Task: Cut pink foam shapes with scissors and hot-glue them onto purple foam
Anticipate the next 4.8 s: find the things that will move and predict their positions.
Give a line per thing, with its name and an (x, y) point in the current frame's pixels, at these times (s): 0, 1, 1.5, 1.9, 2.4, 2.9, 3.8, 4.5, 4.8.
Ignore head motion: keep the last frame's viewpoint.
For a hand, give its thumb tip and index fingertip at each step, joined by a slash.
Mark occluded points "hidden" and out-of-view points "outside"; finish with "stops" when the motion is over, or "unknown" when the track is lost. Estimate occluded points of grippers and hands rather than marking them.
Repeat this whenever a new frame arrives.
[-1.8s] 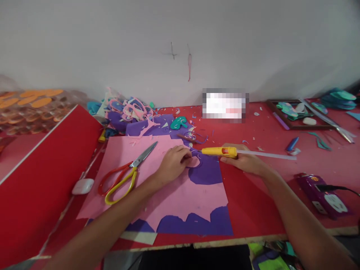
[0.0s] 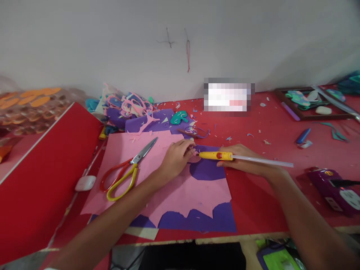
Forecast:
yellow hot glue gun: (219, 156) (219, 156) (229, 147) (235, 140) (211, 159) (202, 164) stops
small pink foam cutout with purple border: (193, 157) (193, 158) (194, 157) (192, 157) (189, 158) (186, 158) (184, 158) stops
left hand: (192, 149)/(194, 149) (192, 168)/(197, 155) (193, 170)/(197, 156) (188, 163)/(191, 153) (181, 154)/(183, 152) (179, 151)/(180, 152) (179, 151)/(178, 153) (180, 152)/(181, 154) (175, 153)/(180, 151)
right hand: (215, 164)/(223, 164) (216, 164)/(221, 164) (223, 153)/(234, 156) (226, 145)/(231, 149) (207, 165)/(208, 161) (203, 164)/(210, 165) (201, 166)/(209, 165) (204, 163)/(210, 165) (203, 164)/(210, 165)

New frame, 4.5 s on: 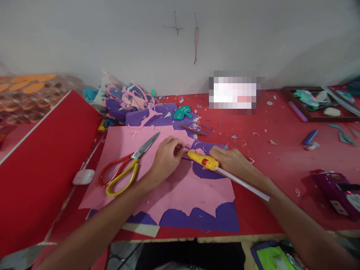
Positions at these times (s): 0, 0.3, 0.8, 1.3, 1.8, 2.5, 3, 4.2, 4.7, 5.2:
left hand: (182, 149)/(184, 150) (178, 149)/(183, 147) (177, 157)/(188, 152) (182, 169)/(190, 151) (150, 144)/(152, 140) (162, 151)/(161, 148) (163, 151)/(160, 156) (184, 169)/(188, 152) (182, 164)/(185, 151) (183, 165)/(187, 151)

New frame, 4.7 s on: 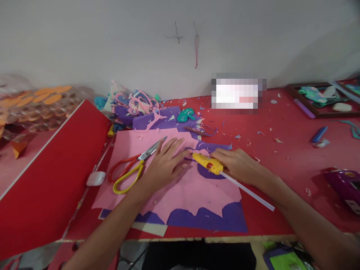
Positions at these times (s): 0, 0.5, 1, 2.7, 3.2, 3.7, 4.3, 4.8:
yellow hot glue gun: (209, 164) (210, 164) (221, 155) hidden (219, 156) stops
left hand: (187, 165)/(190, 152) (188, 165)/(191, 152) (191, 168)/(193, 153) (174, 158)/(170, 168) (176, 157)/(177, 162) (173, 156)/(177, 157) (176, 157)/(181, 157) (172, 154)/(170, 164)
right hand: (218, 164)/(212, 162) (218, 165)/(213, 163) (226, 155)/(223, 155) unknown

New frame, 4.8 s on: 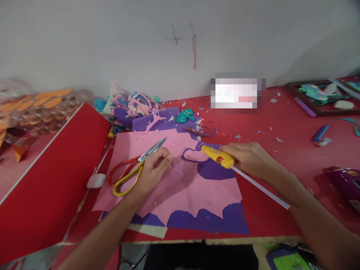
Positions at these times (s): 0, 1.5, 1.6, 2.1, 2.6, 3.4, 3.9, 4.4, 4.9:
left hand: (172, 156)/(170, 166) (177, 157)/(176, 159) (177, 158)/(176, 160) (176, 159)/(177, 160) (177, 160)/(176, 160) (176, 160)/(175, 161) (176, 161)/(174, 163) (173, 159)/(169, 166) (174, 158)/(166, 166)

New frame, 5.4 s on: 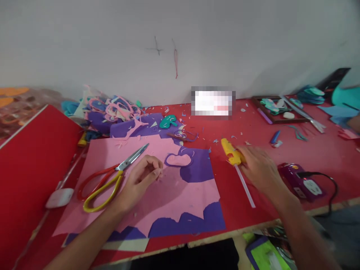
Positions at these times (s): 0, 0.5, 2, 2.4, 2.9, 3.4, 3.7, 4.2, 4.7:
yellow hot glue gun: (232, 153) (249, 152) hidden hidden (276, 146) (273, 140) (272, 148) (254, 154) (254, 146)
right hand: (239, 160)/(234, 151) (258, 164)/(257, 156) unknown

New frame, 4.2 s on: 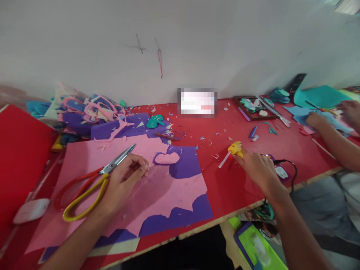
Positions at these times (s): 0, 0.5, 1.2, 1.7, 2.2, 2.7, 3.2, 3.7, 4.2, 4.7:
yellow hot glue gun: (236, 149) (236, 142) (240, 137) (239, 139) stops
left hand: (147, 166)/(144, 168) (149, 167)/(144, 168) (149, 166)/(145, 168) (145, 167)/(144, 172) (149, 177)/(160, 166) (155, 190)/(166, 168) (157, 198)/(172, 179) (156, 200)/(169, 177) (157, 199)/(172, 186) (158, 198)/(173, 192)
right hand: (235, 156)/(243, 156) (235, 147)/(242, 148) (240, 138)/(245, 135) (193, 127)/(194, 131) (157, 171)/(151, 166) (159, 177)/(153, 168) (162, 180)/(155, 170) stops

